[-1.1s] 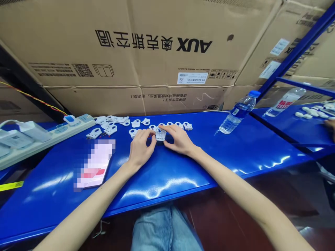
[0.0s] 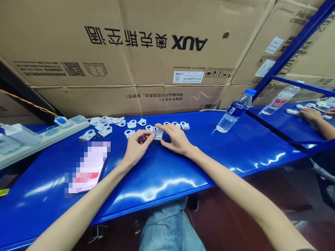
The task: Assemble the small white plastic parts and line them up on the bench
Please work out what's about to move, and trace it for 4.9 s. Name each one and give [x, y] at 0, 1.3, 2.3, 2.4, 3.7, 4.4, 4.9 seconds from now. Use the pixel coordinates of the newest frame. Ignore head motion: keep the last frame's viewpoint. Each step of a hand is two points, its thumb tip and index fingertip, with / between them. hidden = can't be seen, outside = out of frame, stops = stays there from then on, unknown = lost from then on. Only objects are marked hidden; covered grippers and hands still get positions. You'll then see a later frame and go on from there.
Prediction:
white plastic ring part: [158, 133] [158, 134] [159, 134] [158, 134] [153, 132] [150, 129] [150, 129]
white plastic ring part: [150, 128] [150, 128] [150, 128] [150, 128] [150, 128] [141, 130] [140, 130]
left hand: [155, 134]/[155, 135] [154, 133]/[152, 135] [155, 135]/[153, 136] [155, 135]/[153, 137] [150, 136]/[151, 134] [140, 133]/[140, 133] [134, 136]/[134, 131]
right hand: [162, 138]/[155, 126] [162, 138]/[155, 126] [162, 139]/[155, 125] [162, 139]/[155, 125] [159, 140]/[155, 125] [160, 138]/[155, 130] [159, 140]/[153, 134]

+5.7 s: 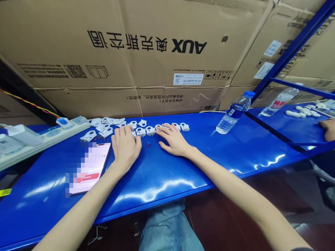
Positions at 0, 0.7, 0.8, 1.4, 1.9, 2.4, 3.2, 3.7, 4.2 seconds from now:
white plastic ring part: hidden [133, 135] [133, 135] [134, 135] [157, 139] [159, 141] [160, 144] stops
left hand: [136, 135]/[135, 130] [133, 137]/[132, 131] [134, 137]/[132, 132] [133, 136]/[132, 132] [154, 141]/[155, 138] [156, 144]/[154, 141] [158, 145]/[156, 143] stops
right hand: [159, 142]/[154, 132] [156, 147]/[153, 146] [157, 147]/[155, 147] [157, 144]/[156, 144] [164, 133]/[162, 134] [161, 137]/[158, 138] [160, 139]/[159, 140] stops

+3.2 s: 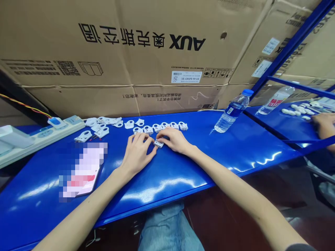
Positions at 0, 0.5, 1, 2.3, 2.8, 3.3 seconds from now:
white plastic ring part: [159, 144] [159, 144] [159, 144] [159, 145] [159, 147] [136, 147]
left hand: [156, 145]/[154, 143] [156, 146]/[155, 142] [155, 146]/[155, 143] [157, 147]/[157, 143] [157, 150]/[156, 152] [132, 149]/[129, 152]
right hand: [158, 139]/[157, 140] [158, 139]/[156, 140] [159, 139]/[158, 140] [159, 139]/[158, 137] [163, 131]/[161, 132] [170, 125]/[166, 125]

